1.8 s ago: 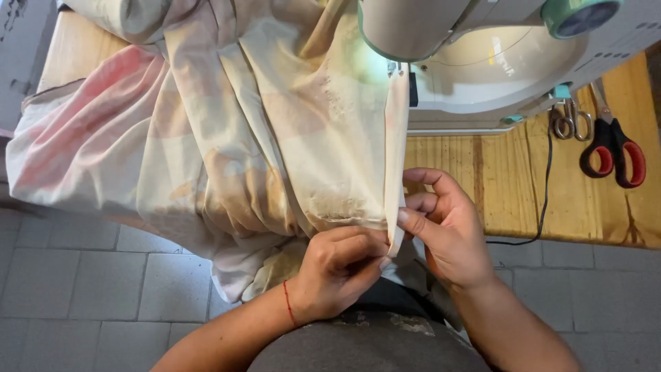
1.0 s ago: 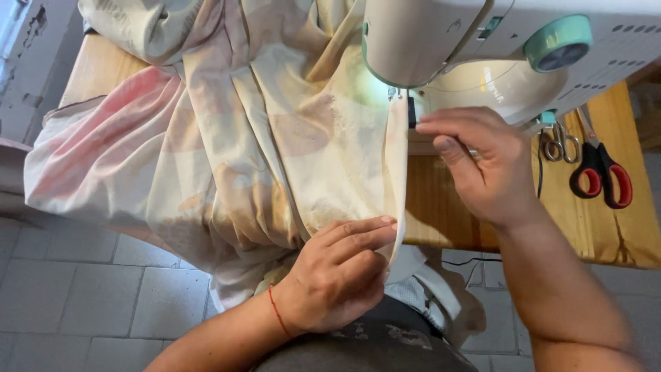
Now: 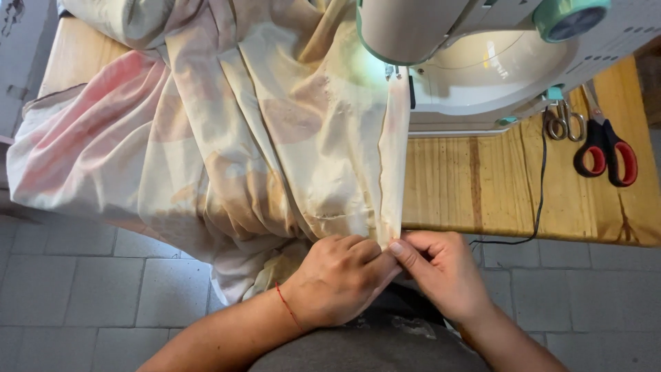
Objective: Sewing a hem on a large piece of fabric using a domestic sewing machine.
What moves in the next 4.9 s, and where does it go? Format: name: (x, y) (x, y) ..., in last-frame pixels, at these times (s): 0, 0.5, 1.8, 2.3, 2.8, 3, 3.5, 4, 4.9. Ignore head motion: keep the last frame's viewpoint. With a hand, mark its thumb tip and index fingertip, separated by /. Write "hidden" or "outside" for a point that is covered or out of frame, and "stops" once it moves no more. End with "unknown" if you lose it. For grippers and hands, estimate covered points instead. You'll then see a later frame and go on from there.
left hand: (393, 266)/(385, 264) (394, 148)/(380, 149) (386, 154)/(380, 142) (395, 151)/(391, 144) (390, 164)/(391, 157) (389, 161)/(390, 155) (388, 162)/(392, 156) (386, 161)/(392, 159) (382, 162)/(393, 159)
right hand: (391, 243)/(408, 274) (385, 247)/(395, 275) (372, 261)/(389, 276) (384, 276)/(403, 288) (363, 283)/(365, 274) (367, 284)/(368, 275) (364, 289)/(363, 287) (413, 177)/(405, 171) (391, 179)/(399, 189)

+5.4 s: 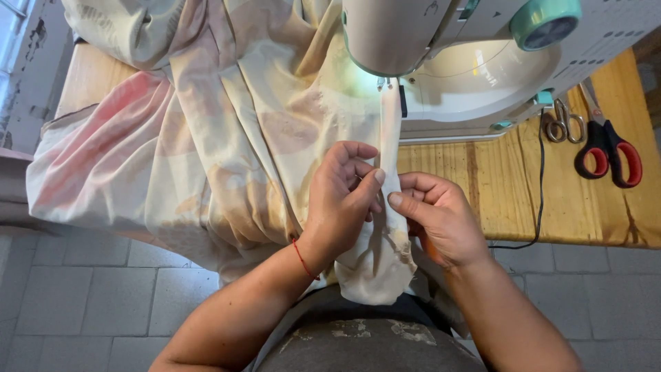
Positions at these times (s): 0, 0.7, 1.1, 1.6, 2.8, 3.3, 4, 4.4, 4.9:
large cream and pink patterned fabric: (238, 147) (239, 148) (237, 147) (236, 147) (235, 146) (233, 142) (237, 133) (242, 128) (238, 114)
left hand: (377, 173)/(372, 154) (381, 174)/(375, 154) (383, 178)/(371, 155) (384, 180)/(373, 161) (389, 206)/(385, 201) (402, 202)/(401, 192) (383, 203)/(376, 207) (388, 196)/(382, 196) (367, 175)/(389, 100)
right hand: (383, 194)/(383, 189) (380, 214)/(388, 216) (377, 223)/(377, 215) (380, 226)/(380, 217) (378, 236)/(369, 231) (403, 116)/(385, 96) (382, 188)/(361, 174) (385, 179)/(367, 167) (387, 183)/(368, 166)

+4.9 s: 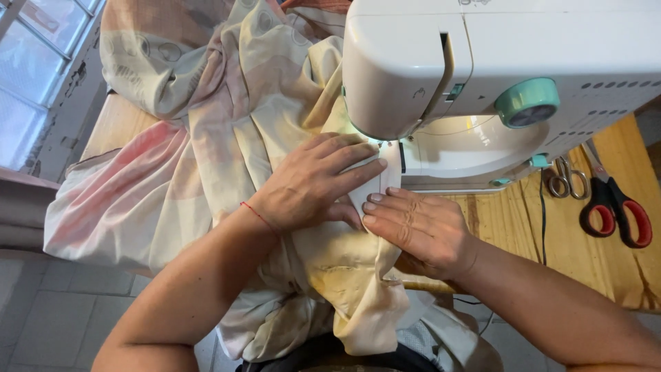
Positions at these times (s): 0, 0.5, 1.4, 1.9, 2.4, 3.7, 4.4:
large cream and pink patterned fabric: (243, 170) (242, 161) stops
left hand: (364, 230)/(386, 160) (369, 212)/(382, 158) (359, 212)/(382, 148) (358, 216)/(381, 155) (361, 220)/(383, 155) (365, 217)/(384, 154) (362, 214)/(380, 155)
right hand: (383, 240)/(365, 222) (396, 234)/(368, 218) (391, 225)/(367, 209) (392, 221)/(368, 205) (393, 213)/(367, 201) (390, 208)/(367, 195) (390, 204)/(368, 190)

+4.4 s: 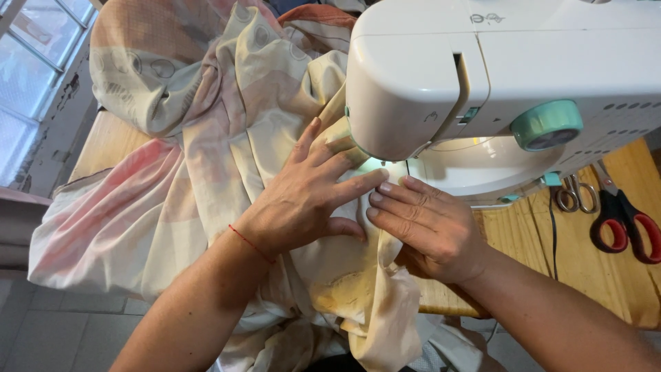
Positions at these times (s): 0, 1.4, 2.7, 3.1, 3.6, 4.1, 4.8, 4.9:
large cream and pink patterned fabric: (236, 179) (235, 178) (235, 179) (259, 197) (286, 201) (265, 212) (261, 213) (264, 205)
left hand: (365, 235)/(383, 175) (362, 238)/(384, 172) (360, 239)/(386, 171) (238, 188)/(219, 172) unknown
right hand: (395, 227)/(371, 212) (397, 226)/(371, 212) (399, 227)/(372, 214) (395, 233)/(374, 221) (395, 239)/(375, 231) (402, 235)/(377, 224) (392, 241)/(367, 232) (393, 236)/(371, 230)

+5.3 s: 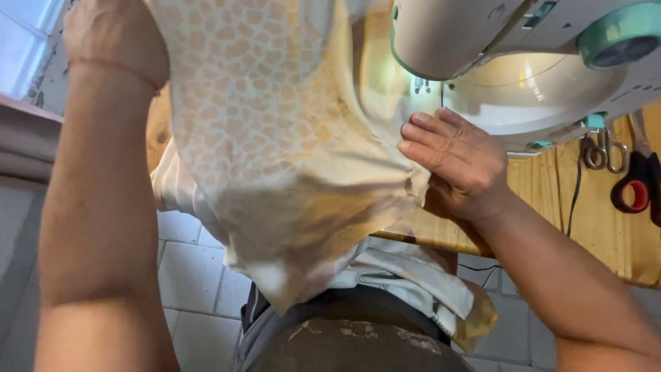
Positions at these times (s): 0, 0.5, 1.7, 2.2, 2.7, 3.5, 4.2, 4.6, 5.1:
large cream and pink patterned fabric: (279, 139) (280, 121) (283, 140) (301, 149) (272, 132) (258, 138) stops
left hand: (140, 51)/(144, 30) (365, 232)/(367, 230) (380, 289)/(386, 295) (290, 118)/(288, 121) (271, 195)/(265, 201) (391, 252)/(377, 259) (397, 247)/(395, 258) (401, 247)/(398, 237) (399, 250)/(378, 219)
right hand: (428, 150)/(403, 147) (421, 157)/(404, 142) (401, 265)/(389, 263) (432, 251)/(438, 216) (382, 289)/(398, 296) (369, 305)/(379, 271) (413, 253)/(403, 243) (406, 250)/(405, 253) (404, 251)/(405, 258)

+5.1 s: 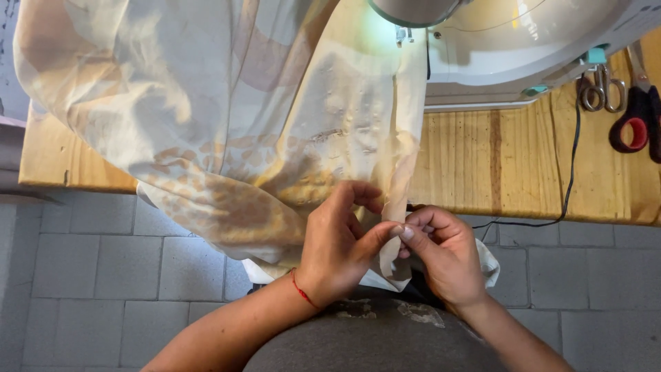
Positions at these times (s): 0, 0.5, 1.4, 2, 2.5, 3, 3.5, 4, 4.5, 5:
left hand: (397, 225)/(373, 195) (388, 214)/(387, 231) (393, 215)/(378, 207) (391, 219)/(384, 212) (402, 223)/(401, 222) (394, 220)/(395, 222) (382, 217)/(386, 225) (380, 212)/(386, 221) (409, 219)/(408, 225) (392, 217)/(395, 226)
right hand: (403, 225)/(405, 231) (415, 216)/(403, 210) (407, 217)/(401, 226) (406, 219)/(401, 229) (405, 223)/(403, 229) (388, 236)/(393, 235) (408, 225)/(395, 218) (399, 227)/(391, 222) (399, 230)/(396, 233) (413, 208)/(416, 202)

